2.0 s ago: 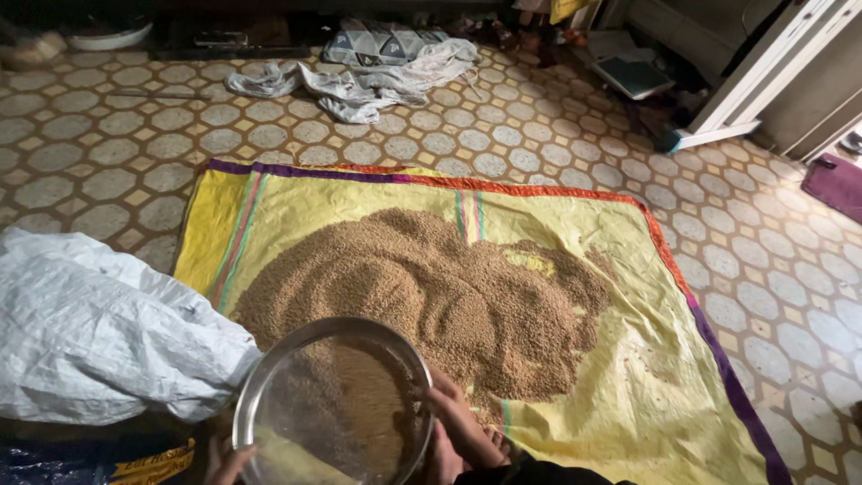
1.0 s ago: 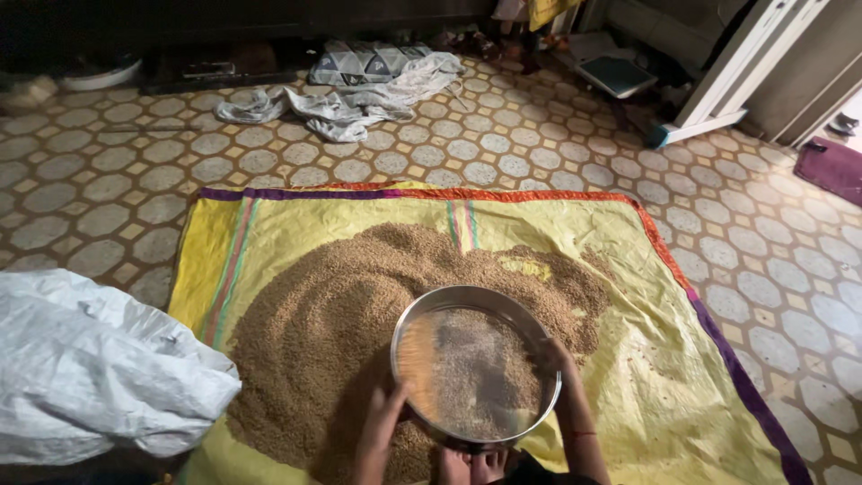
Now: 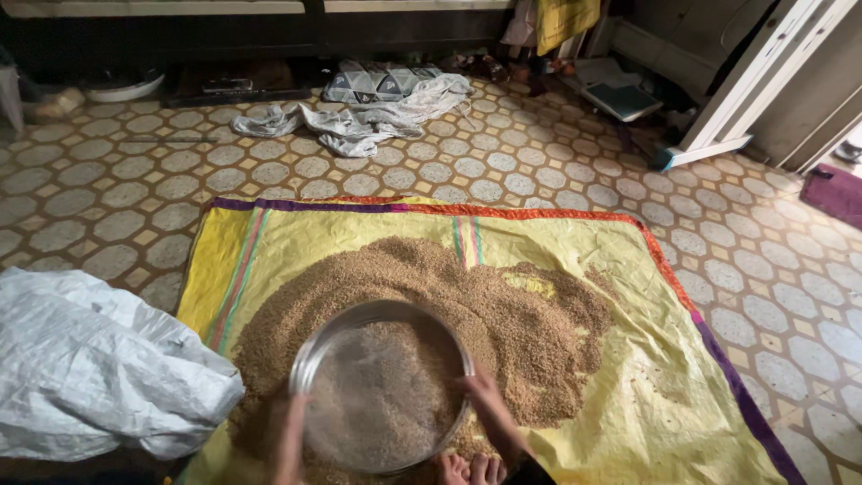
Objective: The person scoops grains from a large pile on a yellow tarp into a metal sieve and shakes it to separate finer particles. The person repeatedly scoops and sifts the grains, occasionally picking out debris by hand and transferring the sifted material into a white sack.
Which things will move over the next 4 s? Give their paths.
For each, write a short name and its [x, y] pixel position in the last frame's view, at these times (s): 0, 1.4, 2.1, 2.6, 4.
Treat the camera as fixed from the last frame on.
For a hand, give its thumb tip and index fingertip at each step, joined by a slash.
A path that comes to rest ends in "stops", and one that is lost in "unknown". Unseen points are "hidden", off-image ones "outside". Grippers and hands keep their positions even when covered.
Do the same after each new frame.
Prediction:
round metal sieve: [381, 387] [436, 382] [464, 391] [486, 404] [465, 299]
left hand: [297, 397]/[306, 395] [364, 397]/[347, 393] [387, 421]/[363, 404] [417, 420]/[393, 399] [397, 319]/[405, 322]
right hand: [455, 385]/[463, 358] [510, 364]/[504, 362] [531, 374]/[525, 372] [555, 381]/[547, 379] [531, 267]/[521, 274]

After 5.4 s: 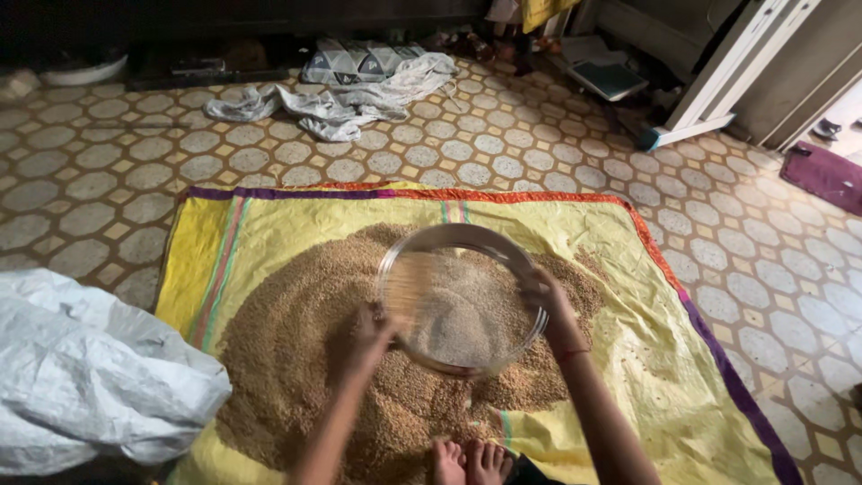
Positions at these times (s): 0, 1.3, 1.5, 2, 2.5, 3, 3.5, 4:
round metal sieve: [461, 299] [355, 308] [483, 306] [314, 329] [365, 318] [485, 314] [357, 342] [448, 340]
left hand: [391, 309]/[379, 303] [281, 325]/[271, 319] [410, 310]/[391, 299] [233, 351]/[234, 347] [294, 333]/[294, 336] [411, 323]/[388, 305] [275, 354]/[268, 346] [387, 344]/[370, 329]
right hand: [535, 270]/[522, 273] [440, 285]/[432, 279] [544, 282]/[533, 282] [405, 299]/[394, 287] [441, 301]/[435, 293] [557, 299]/[545, 297] [441, 327]/[436, 311] [518, 330]/[511, 327]

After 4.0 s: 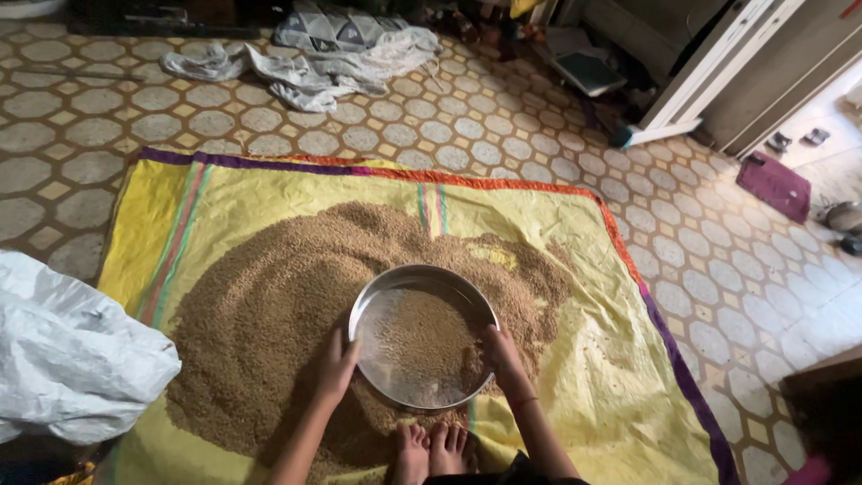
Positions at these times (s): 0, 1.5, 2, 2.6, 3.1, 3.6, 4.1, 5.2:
round metal sieve: [423, 335] [401, 346] stops
left hand: [360, 338]/[343, 321] [342, 317]/[341, 301] [345, 319]/[342, 301] [346, 319]/[343, 300] [346, 317]/[345, 304] stops
right hand: [492, 327]/[485, 324] [404, 309]/[413, 289] [409, 379]/[420, 382] [394, 333]/[387, 322] [377, 309]/[408, 290] [403, 399]/[409, 401] [441, 388]/[449, 374] [375, 310]/[392, 288]

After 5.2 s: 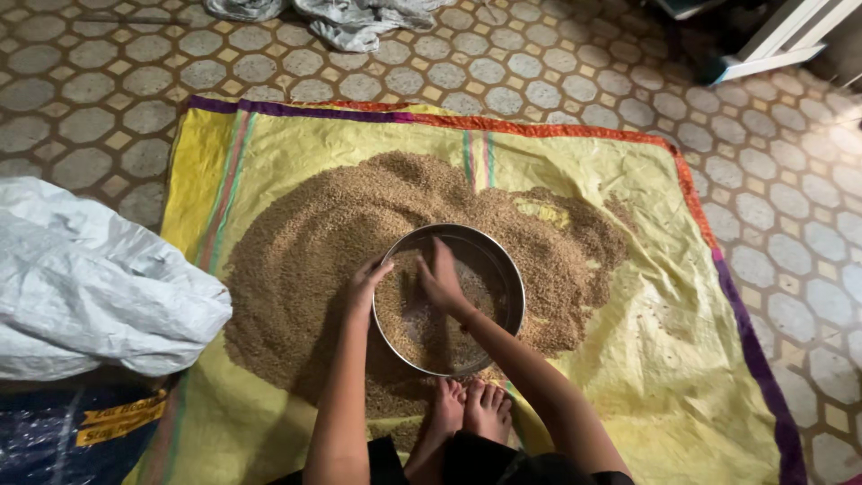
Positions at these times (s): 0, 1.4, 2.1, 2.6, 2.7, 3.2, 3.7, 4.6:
right hand: [418, 259]/[437, 237] [445, 352]/[441, 351] [408, 320]/[408, 316] [425, 335]/[428, 333] [423, 335]/[429, 334] [427, 332]/[431, 328] [457, 319]/[459, 313] [433, 314]/[433, 293]

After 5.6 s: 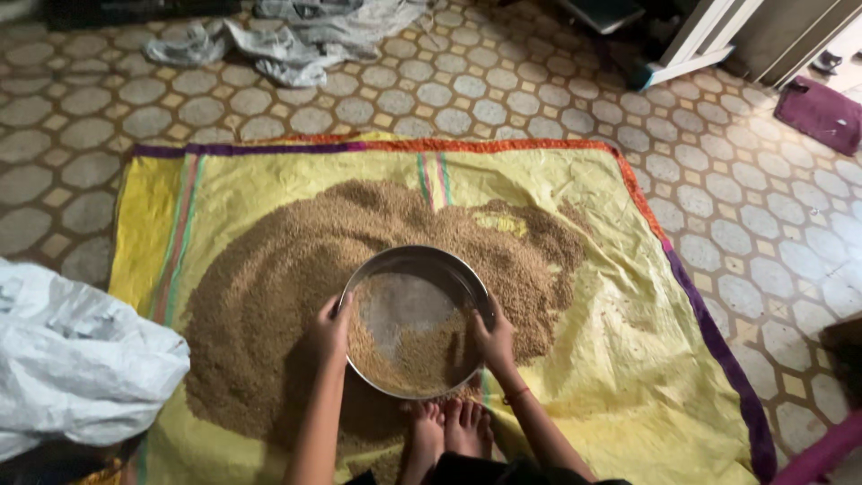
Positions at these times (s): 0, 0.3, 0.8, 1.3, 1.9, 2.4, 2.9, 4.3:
round metal sieve: [415, 322] [410, 313] [414, 327] [365, 335] [400, 320] [432, 323] [433, 319] [462, 299]
left hand: [349, 294]/[351, 296] [335, 289]/[334, 285] [260, 395]/[229, 392] [254, 399]/[223, 395] [252, 395]/[233, 389] [254, 392]/[232, 392] [253, 392]/[233, 390] [253, 399]/[226, 395]
right hand: [474, 310]/[491, 291] [483, 313]/[479, 311] [498, 318]/[491, 321] [453, 324]/[446, 328] [483, 317]/[480, 319] [492, 326]/[497, 320] [499, 317]/[497, 318] [528, 310]/[522, 312]

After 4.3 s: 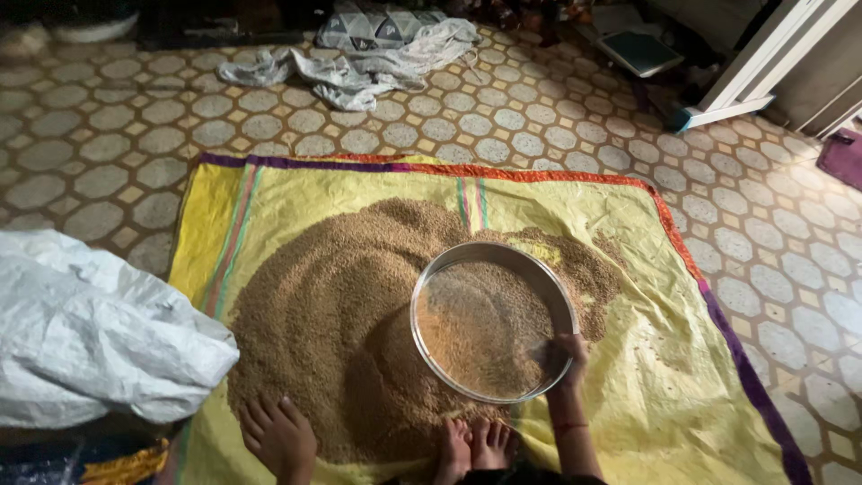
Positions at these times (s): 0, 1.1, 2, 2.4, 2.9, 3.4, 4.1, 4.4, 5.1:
round metal sieve: [493, 322] [455, 311] [422, 318] [397, 315] [323, 325] [114, 371] outside outside outside
white woven sack: [98, 333] [98, 333] outside outside [15, 476] outside outside outside outside
left hand: [285, 401]/[260, 395] [279, 393]/[255, 386] [149, 422]/[105, 452] outside outside outside outside outside outside
right hand: [559, 339]/[552, 340] [522, 338]/[516, 343] [490, 332]/[482, 331] [462, 318]/[456, 314] [398, 272]/[393, 278] [140, 380]/[185, 313] [81, 479]/[86, 372] outside/[61, 407] [137, 431]/[146, 351]

